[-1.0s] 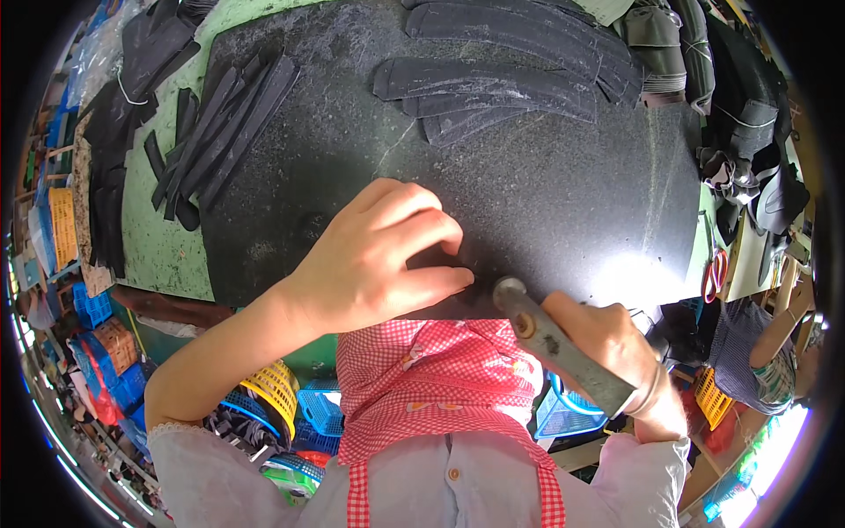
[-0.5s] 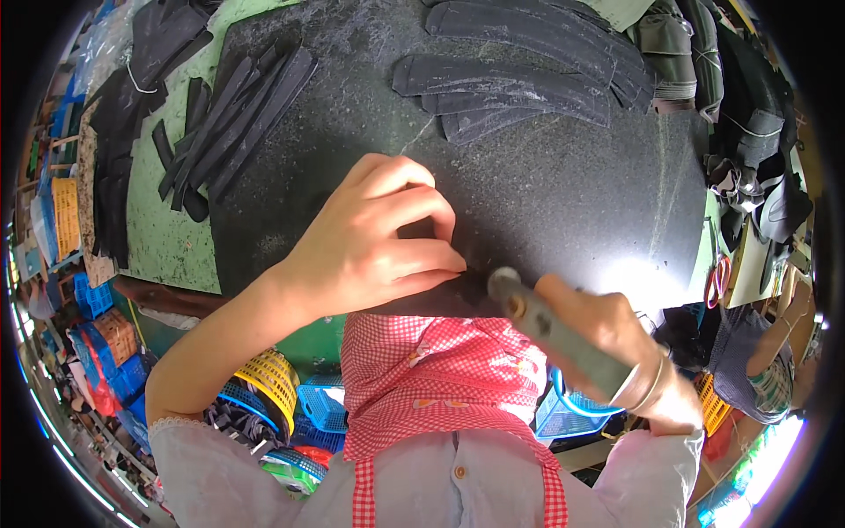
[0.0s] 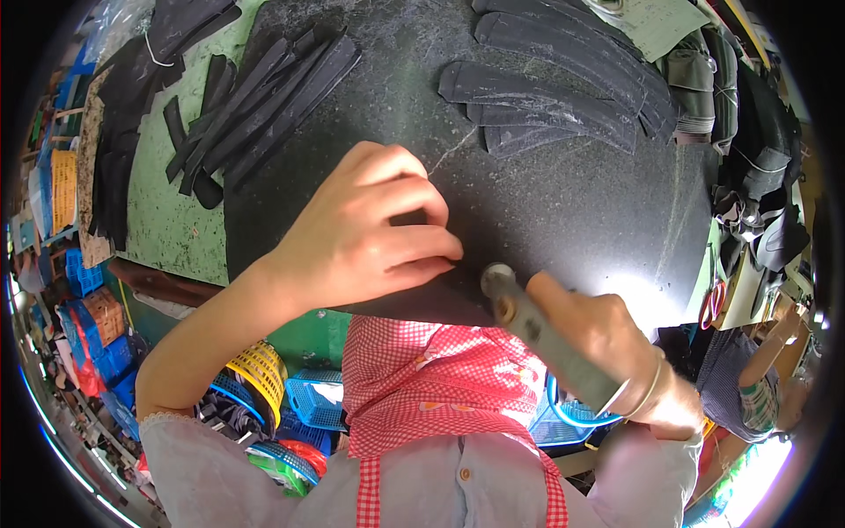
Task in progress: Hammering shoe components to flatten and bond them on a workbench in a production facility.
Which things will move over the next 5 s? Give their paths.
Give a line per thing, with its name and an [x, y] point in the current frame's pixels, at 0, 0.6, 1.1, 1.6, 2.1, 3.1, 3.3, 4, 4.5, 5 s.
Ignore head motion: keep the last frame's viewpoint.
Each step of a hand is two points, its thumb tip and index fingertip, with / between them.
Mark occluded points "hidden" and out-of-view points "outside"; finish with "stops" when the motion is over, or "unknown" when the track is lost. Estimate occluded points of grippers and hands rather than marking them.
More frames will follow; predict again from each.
metal cobbler's hammer: [547, 337] [530, 307] [501, 276] [457, 265] [425, 261] [403, 252] [402, 246] [386, 249] [582, 325] [587, 325]
black shoe component strip: [417, 222] [384, 229] [378, 237] [365, 240] [360, 247] [359, 253] [364, 249] [420, 287] [430, 223] [435, 254]
left hand: [424, 269]/[448, 256] [396, 251]/[414, 236] [363, 243]/[376, 228] [340, 238]/[343, 221] [332, 237]/[328, 214] [330, 255]/[322, 244] [339, 261]/[330, 253] [453, 321]/[428, 275] [448, 259]/[472, 221] [448, 268]/[474, 261]
right hand: [529, 326]/[539, 309] [495, 306]/[503, 272] [465, 293]/[469, 256] [428, 278]/[425, 242] [393, 256]/[398, 239] [377, 272]/[379, 227] [374, 268]/[371, 224] [373, 259]/[374, 230] [547, 332]/[555, 307] [541, 319]/[560, 305]

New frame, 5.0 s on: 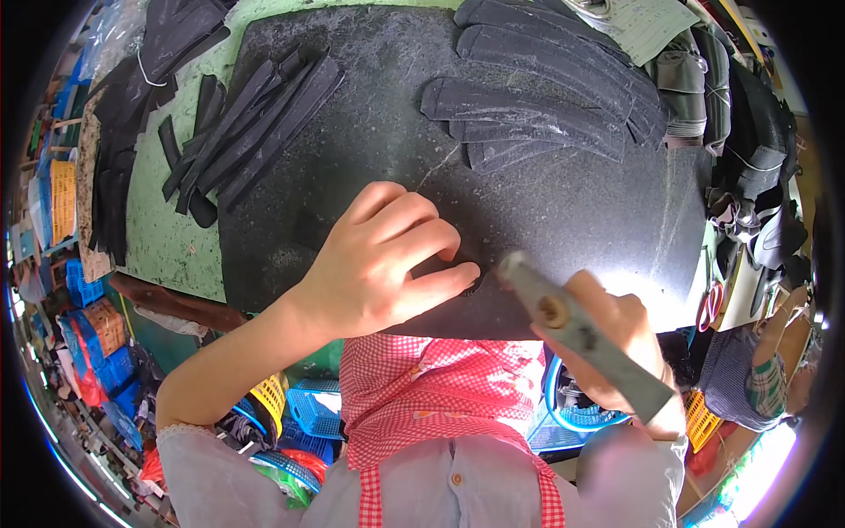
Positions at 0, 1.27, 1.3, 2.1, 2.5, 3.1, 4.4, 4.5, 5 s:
metal cobbler's hammer: [581, 337] [511, 322] [500, 325] [423, 298] [395, 259] [355, 252] [548, 364] [552, 366] [587, 342]
black shoe component strip: [430, 267] [377, 246] [374, 246] [344, 252] [330, 246] hidden [442, 258] [449, 254] [442, 281]
left hand: [444, 280]/[469, 273] [377, 265]/[386, 250] [377, 264]/[386, 249] [324, 250]/[327, 232] [308, 245]/[305, 227] [375, 316]/[382, 292] [454, 302]/[481, 277] [456, 297]/[484, 283] [460, 291]/[478, 286]
right hand: [536, 331]/[554, 317] [476, 309]/[480, 283] [469, 312]/[473, 285] [404, 286]/[393, 248] [372, 269]/[369, 236] [330, 251]/[329, 236] [535, 353]/[542, 336] [539, 356]/[546, 336] [550, 349]/[552, 320]

